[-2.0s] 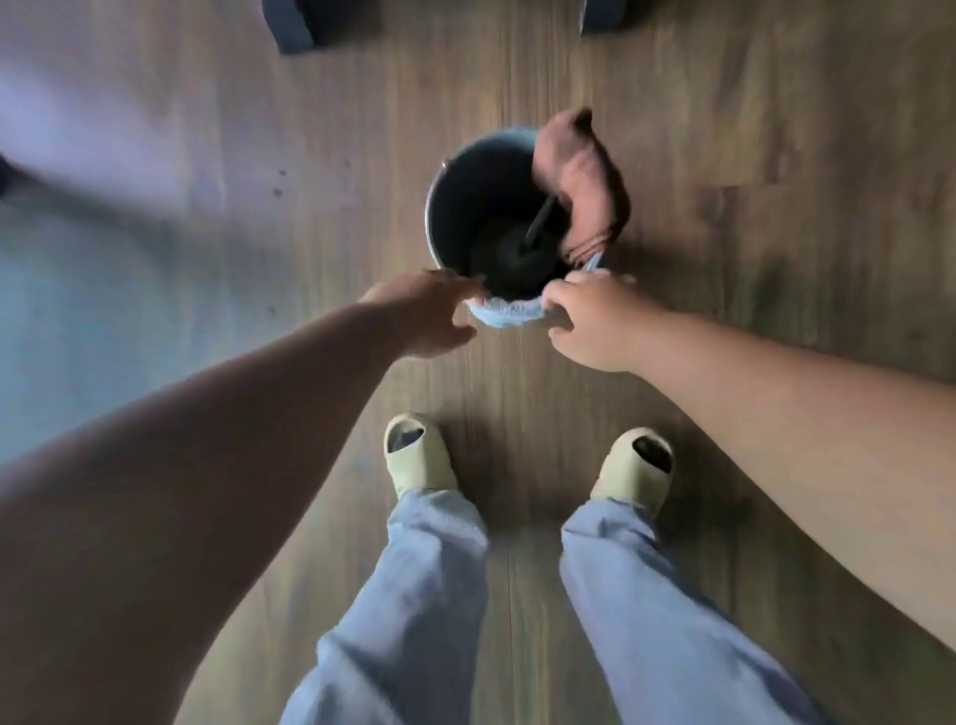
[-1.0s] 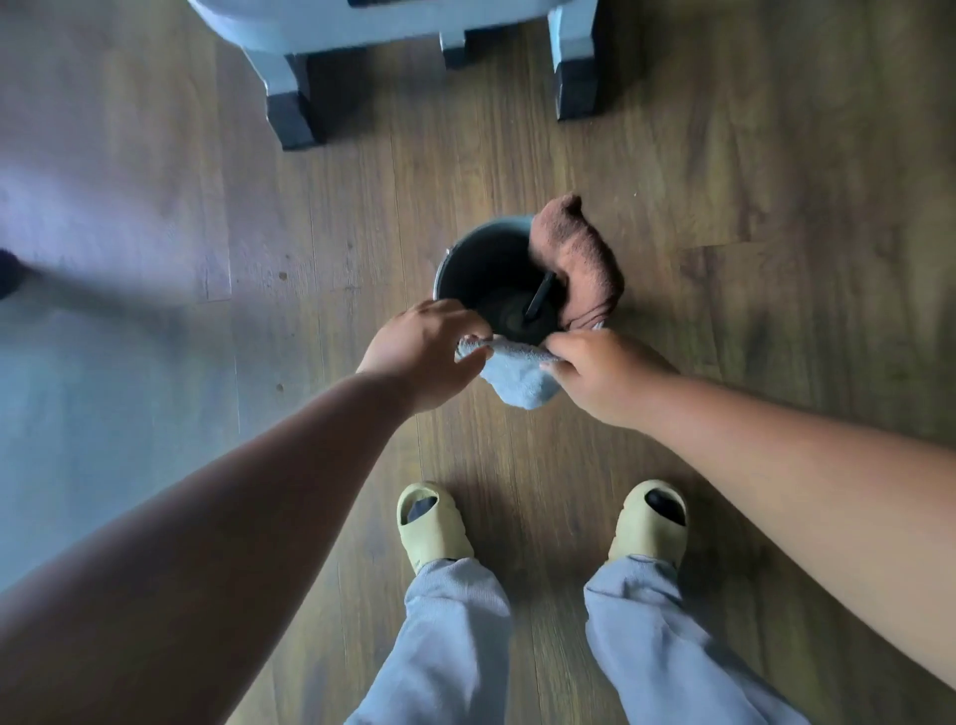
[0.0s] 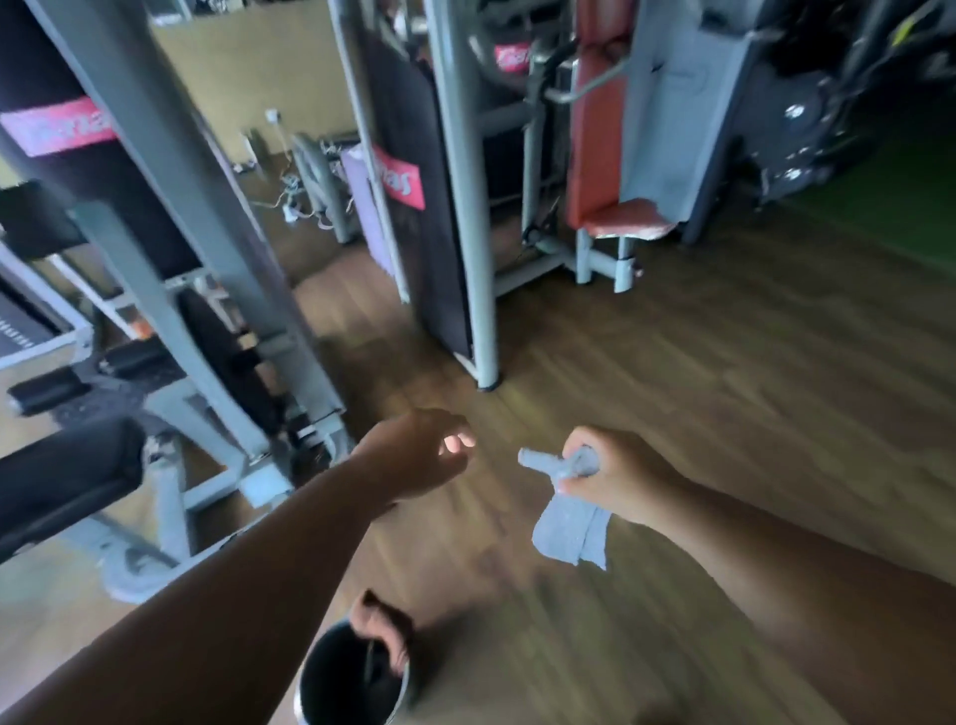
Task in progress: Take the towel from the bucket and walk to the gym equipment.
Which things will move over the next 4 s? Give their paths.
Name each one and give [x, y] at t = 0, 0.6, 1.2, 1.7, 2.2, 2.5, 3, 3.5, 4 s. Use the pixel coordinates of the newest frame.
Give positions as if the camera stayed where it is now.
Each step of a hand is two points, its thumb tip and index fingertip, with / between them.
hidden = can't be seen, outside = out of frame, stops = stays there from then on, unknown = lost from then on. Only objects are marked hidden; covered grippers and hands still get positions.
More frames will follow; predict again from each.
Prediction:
light gray towel: [569, 511] [818, 349] outside outside outside outside outside outside outside
left hand: [470, 452]/[474, 443] [730, 286]/[727, 286] [903, 170]/[899, 172] outside outside outside outside outside outside
right hand: [561, 487]/[571, 467] [862, 320]/[835, 313] [955, 199]/outside outside outside outside outside outside outside

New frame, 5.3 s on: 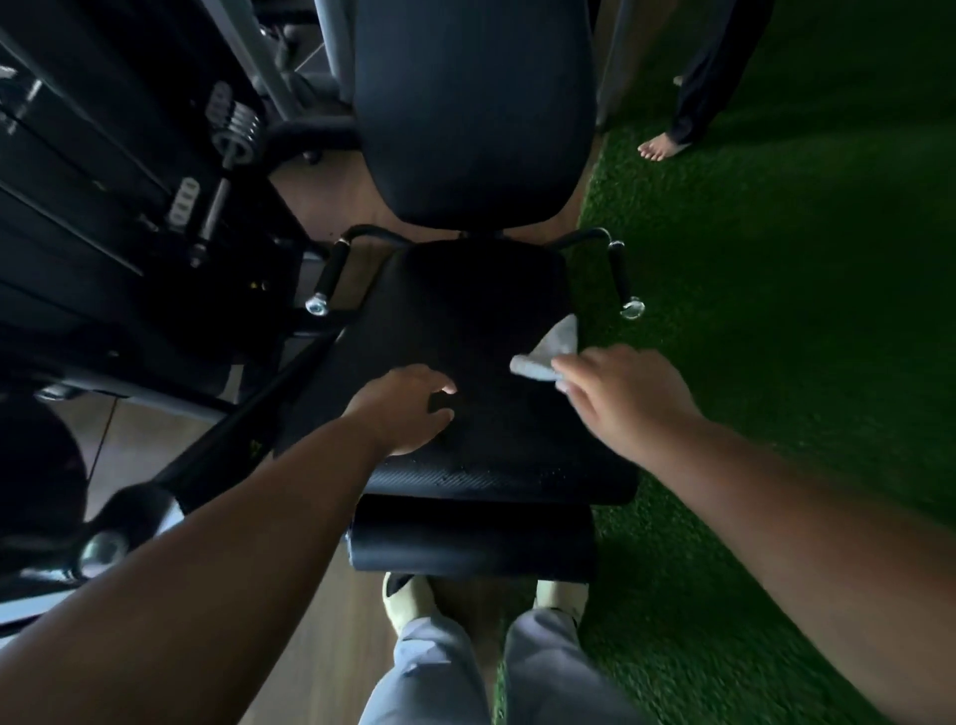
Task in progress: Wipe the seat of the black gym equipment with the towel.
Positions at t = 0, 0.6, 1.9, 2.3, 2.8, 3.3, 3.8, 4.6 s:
light gray towel: [550, 353] [555, 409] [563, 450] [509, 434] [441, 437] [446, 436] [474, 410] [554, 326]
left hand: [452, 411]/[455, 386] [435, 405]/[430, 374] [438, 404]/[431, 373] [438, 405]/[432, 372] [367, 400]/[366, 370] [365, 400]/[365, 368] [423, 365]/[419, 336] [447, 335]/[442, 304]
right hand: [564, 397]/[558, 382] [517, 412]/[541, 374] [539, 479]/[549, 432] [490, 450]/[500, 408] [425, 459]/[434, 416] [425, 454]/[436, 410] [470, 410]/[478, 376] [532, 324]/[552, 302]

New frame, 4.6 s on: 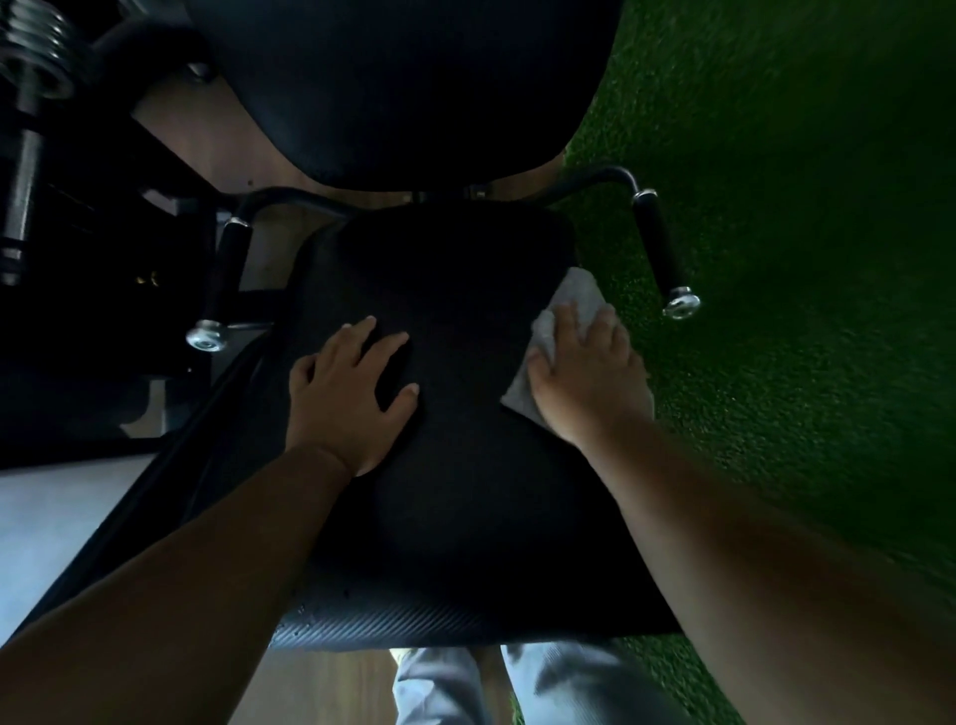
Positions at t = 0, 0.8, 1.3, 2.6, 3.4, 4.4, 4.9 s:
light gray towel: [571, 351] [559, 386] [563, 355] [483, 281] [512, 241] [515, 415] [402, 565]
left hand: [410, 383]/[396, 329] [410, 374]/[395, 318] [411, 368]/[392, 310] [414, 349]/[392, 292] [412, 347]/[391, 290] [344, 416]/[345, 369] [247, 546]/[253, 482]
right hand: [537, 355]/[563, 310] [536, 381]/[530, 327] [545, 357]/[540, 307] [478, 290]/[468, 249] [468, 240]/[475, 203] [455, 441]/[474, 378] [351, 564]/[377, 487]

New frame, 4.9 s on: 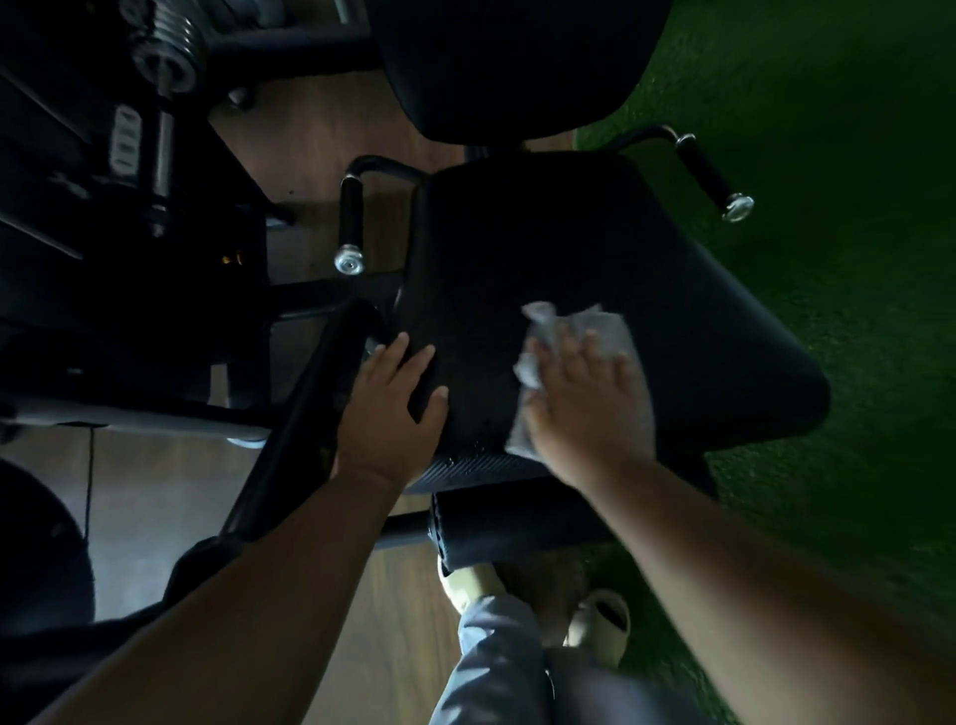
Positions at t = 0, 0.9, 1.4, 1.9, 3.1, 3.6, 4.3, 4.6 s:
light gray towel: [578, 384] [605, 420] [551, 430] [554, 429] [524, 420] [501, 420] [445, 413] [522, 411]
left hand: [441, 389]/[427, 350] [431, 393]/[422, 349] [434, 396]/[426, 351] [497, 428]/[494, 395] [527, 435]/[489, 381] [532, 430]/[494, 370] [490, 391]/[430, 357] [558, 410]/[503, 351]
right hand: [539, 385]/[544, 332] [594, 460]/[592, 398] [519, 447]/[518, 386] [528, 450]/[521, 385] [653, 373]/[648, 328] [656, 374]/[651, 327] [653, 374]/[649, 329] [655, 377]/[645, 333]

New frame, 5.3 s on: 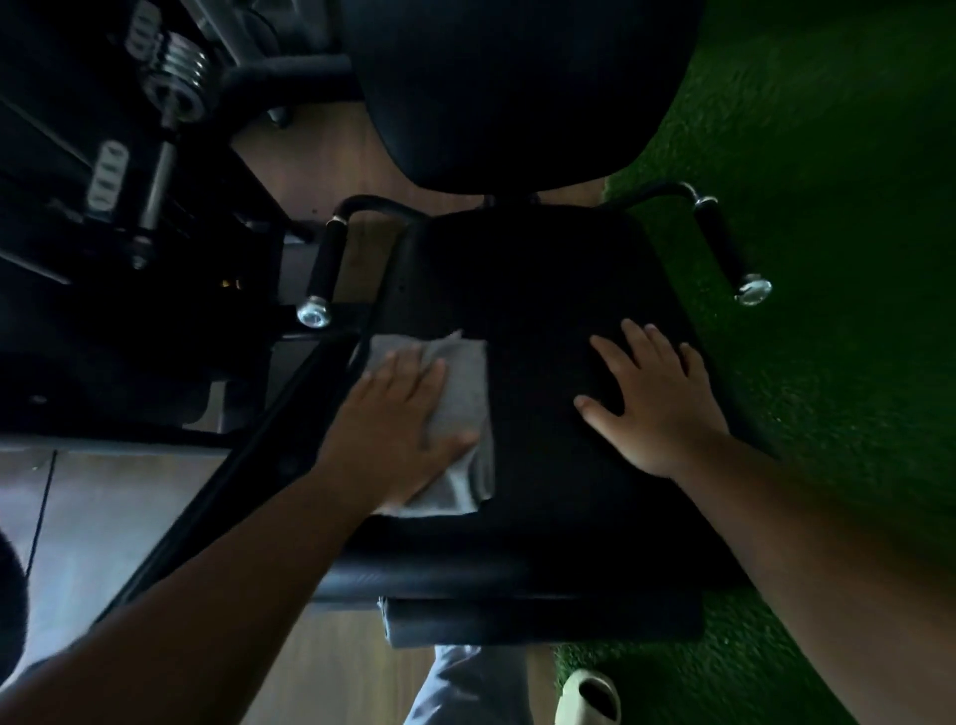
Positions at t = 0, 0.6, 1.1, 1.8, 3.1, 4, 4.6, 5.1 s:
light gray towel: [429, 425] [432, 404] [466, 368] [423, 317] [478, 265] [496, 240] [534, 257] [561, 238]
left hand: [466, 424]/[432, 350] [473, 407]/[454, 333] [511, 391]/[490, 315] [457, 302]/[409, 262] [509, 270]/[483, 222] [534, 241]/[506, 206] [459, 262]/[433, 232] [455, 263]/[430, 226]
right hand: [580, 395]/[598, 331] [578, 393]/[598, 329] [579, 394]/[597, 331] [551, 318]/[567, 270] [547, 310]/[563, 261] [557, 312]/[564, 264] [522, 247]/[536, 217] [554, 219]/[559, 199]

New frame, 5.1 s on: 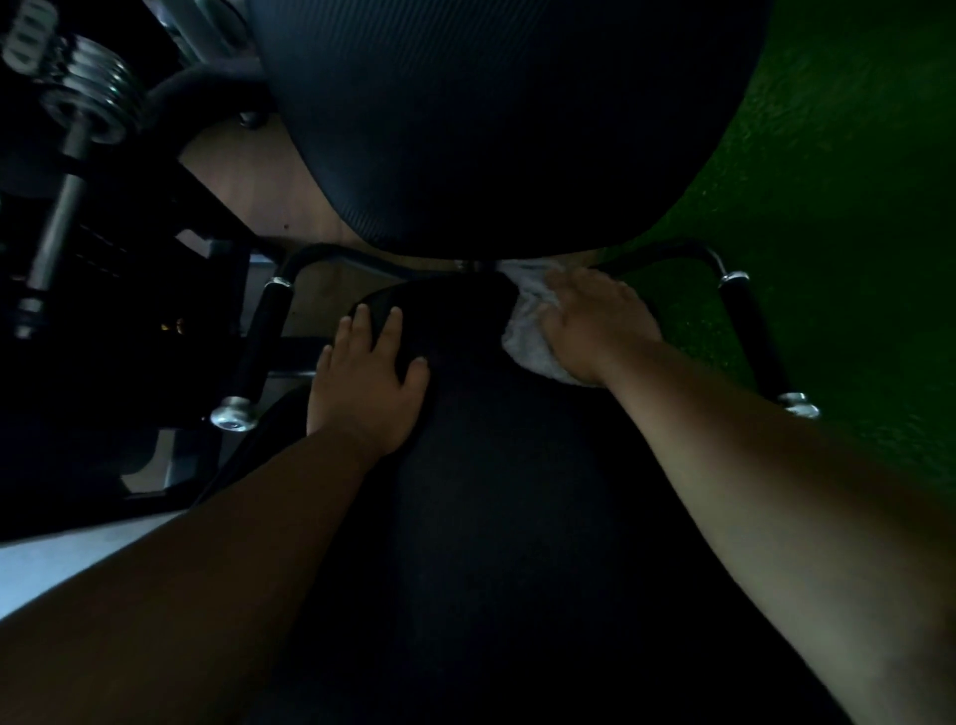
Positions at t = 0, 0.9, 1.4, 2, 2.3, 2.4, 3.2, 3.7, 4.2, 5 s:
light gray towel: [553, 321] [596, 340] [597, 481] [637, 486] [724, 709] [754, 706] outside outside outside outside
left hand: [417, 356]/[389, 304] [417, 357]/[388, 307] [420, 358]/[390, 310] [459, 438]/[459, 381] [468, 684]/[449, 554] outside/[439, 579] [460, 669]/[441, 574] [459, 676]/[442, 574] [426, 685]/[445, 602] outside
right hand: [545, 302]/[553, 269] [562, 337]/[613, 292] [569, 465]/[581, 400] [616, 476]/[645, 421] [706, 718]/[723, 601] [749, 703]/[779, 603] outside/[682, 662] outside outside/[559, 715] outside

